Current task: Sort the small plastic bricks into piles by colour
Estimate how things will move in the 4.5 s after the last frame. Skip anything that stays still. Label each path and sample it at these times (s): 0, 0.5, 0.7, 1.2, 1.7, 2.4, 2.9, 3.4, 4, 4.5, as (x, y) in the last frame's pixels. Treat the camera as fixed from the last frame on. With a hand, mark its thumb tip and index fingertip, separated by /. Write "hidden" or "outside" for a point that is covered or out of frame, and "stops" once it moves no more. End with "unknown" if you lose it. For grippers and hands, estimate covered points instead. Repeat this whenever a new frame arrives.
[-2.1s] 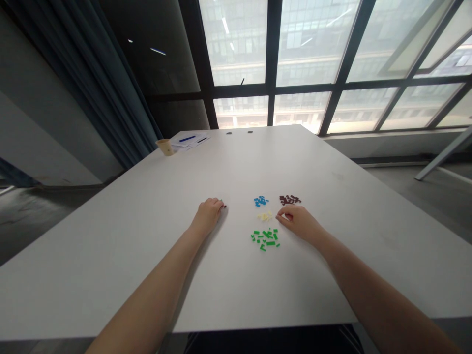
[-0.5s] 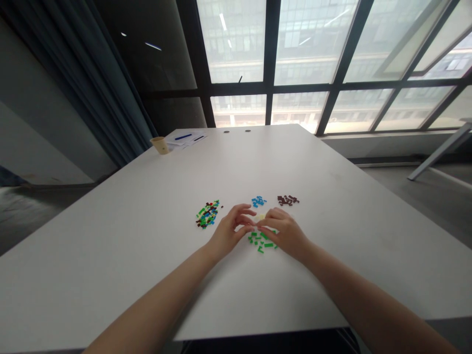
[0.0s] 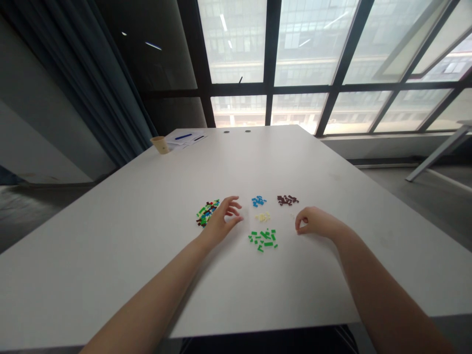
small brown brick: (223, 207) (223, 207) (223, 207) (223, 208) (246, 215) (257, 229) (265, 222) (293, 202) hidden hidden
left hand: (241, 218)/(239, 200) (208, 198)/(212, 194) (215, 204)/(217, 201) (222, 209)/(225, 210) (245, 216)/(244, 214) (257, 233)/(258, 232) (256, 230)/(260, 225) (245, 216)/(246, 215) (212, 202)/(216, 201) (215, 210)/(216, 212)
right hand: (301, 231)/(298, 232) (298, 205)/(297, 208) (294, 207)/(294, 211) (291, 210)/(292, 215) (277, 217)/(276, 222) (262, 233)/(258, 230) (270, 220)/(267, 221) (294, 202)/(293, 202) (300, 199)/(297, 199) (295, 199)/(294, 201)

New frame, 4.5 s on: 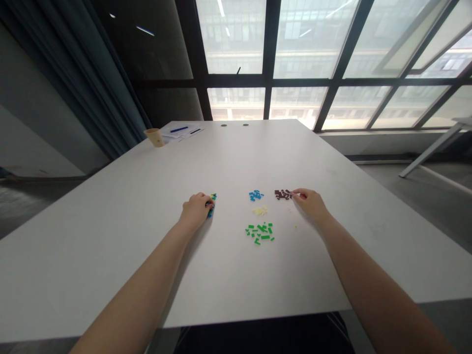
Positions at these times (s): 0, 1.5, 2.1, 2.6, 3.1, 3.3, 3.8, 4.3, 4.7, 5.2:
tiny pale brick: hidden (244, 210) (253, 219) (255, 219) (262, 220) hidden hidden hidden hidden hidden
small brown brick: hidden hidden hidden hidden hidden hidden hidden hidden (241, 207) (248, 219)
left hand: (211, 204)/(213, 205) (245, 209)/(243, 211) (252, 225)/(253, 222) (254, 225)/(254, 222) (244, 211)/(244, 212) (228, 199)/(229, 200) (212, 202)/(213, 202) (215, 201)/(218, 202) (239, 209)/(242, 204) (247, 224)/(247, 217)
right hand: (293, 193)/(292, 195) (279, 201)/(274, 202) (262, 221)/(258, 219) (260, 221)/(258, 222) (264, 221)/(262, 223) (269, 215)/(265, 217) (278, 206)/(275, 209) (277, 207)/(274, 210) (275, 209)/(271, 212) (271, 213)/(267, 215)

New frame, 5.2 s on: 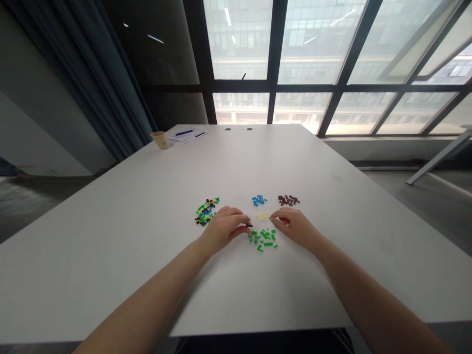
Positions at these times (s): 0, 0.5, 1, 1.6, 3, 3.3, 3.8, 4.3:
small brown brick: (251, 226) (253, 227) (255, 231) (289, 206) hidden hidden hidden hidden
left hand: (250, 231)/(250, 224) (253, 233)/(252, 227) (256, 236)/(254, 231) (234, 210)/(235, 201) (218, 206)/(223, 204) (240, 217)/(248, 216) (251, 227)/(258, 212) (255, 227)/(256, 209)
right hand: (274, 220)/(270, 222) (262, 230)/(259, 229) (260, 233)/(258, 233) (292, 205)/(289, 207) (291, 204)/(289, 205) (279, 212)/(276, 214) (265, 227)/(261, 225) (261, 233)/(256, 230)

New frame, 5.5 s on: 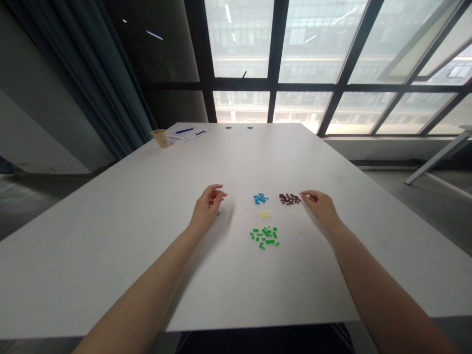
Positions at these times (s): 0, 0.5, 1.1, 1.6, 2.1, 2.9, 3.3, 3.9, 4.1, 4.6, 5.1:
long green brick: hidden hidden (204, 204) (241, 208) (254, 217) (273, 217) (273, 228) (273, 228) (273, 228) (273, 228) hidden
small brown brick: hidden hidden hidden hidden hidden hidden hidden hidden (206, 200) (236, 201) (260, 226)
left hand: (221, 196)/(223, 187) (200, 204)/(204, 204) (204, 205)/(203, 206) (237, 211)/(237, 208) (251, 219)/(252, 214) (248, 218)/(251, 206) (245, 215)/(249, 205) (205, 199)/(211, 196) (206, 200)/(210, 200) (236, 206)/(235, 202) (257, 226)/(259, 220)
right hand: (304, 197)/(300, 196) (297, 197)/(296, 199) (296, 199)/(294, 201) (287, 205)/(284, 207) (271, 220)/(267, 219) (277, 220)/(276, 220) (280, 225)/(273, 226) (283, 221)/(274, 223) (283, 221)/(274, 222) (281, 220)/(274, 220) (275, 216)/(268, 215)

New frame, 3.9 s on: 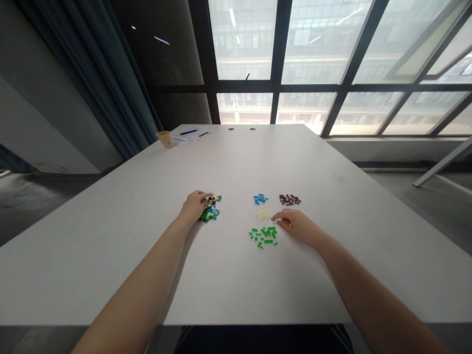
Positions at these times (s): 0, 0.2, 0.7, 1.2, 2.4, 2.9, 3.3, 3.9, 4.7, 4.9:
small brown brick: hidden (206, 200) (235, 201) (257, 225) (301, 198) hidden hidden hidden hidden hidden
small brown brick: hidden hidden hidden hidden hidden hidden hidden (209, 200) (253, 224) (254, 225)
left hand: (205, 199)/(212, 196) (207, 200)/(211, 199) (234, 206)/(234, 201) (254, 225)/(256, 219) (245, 211)/(246, 209) (198, 186)/(200, 183) (209, 201)/(212, 199) (208, 201)/(211, 201) (250, 224)/(252, 223) (251, 226)/(251, 224)
right hand: (281, 221)/(272, 223) (281, 221)/(272, 221) (278, 219)/(272, 220) (272, 216)/(266, 215) (303, 198)/(301, 197) (309, 198)/(304, 194) (306, 199)/(301, 193) (299, 198)/(295, 194) (278, 212)/(272, 207) (275, 214)/(269, 211)

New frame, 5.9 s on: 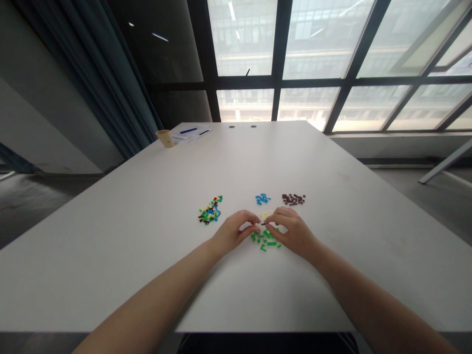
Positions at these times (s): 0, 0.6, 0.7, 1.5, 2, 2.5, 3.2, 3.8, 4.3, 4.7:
small brown brick: (263, 224) (306, 199) hidden hidden hidden hidden hidden hidden hidden hidden
small red brick: (215, 199) (215, 199) (215, 199) (216, 199) (246, 212) (260, 228) (302, 196) (317, 198) hidden hidden
left hand: (258, 228)/(258, 225) (237, 206)/(238, 200) (226, 199)/(227, 194) (216, 200)/(216, 199) (245, 212)/(247, 208) (262, 231)/(264, 230) (256, 222)/(260, 221) (241, 206)/(243, 206) (214, 199)/(219, 196) (216, 201)/(221, 202)
right hand: (270, 223)/(267, 224) (309, 198)/(308, 199) (311, 196)/(310, 197) (304, 197)/(303, 201) (297, 200)/(294, 203) (271, 225)/(266, 222) (302, 199)/(299, 197) (329, 191)/(326, 185) (311, 195)/(307, 191) (307, 197)/(303, 193)

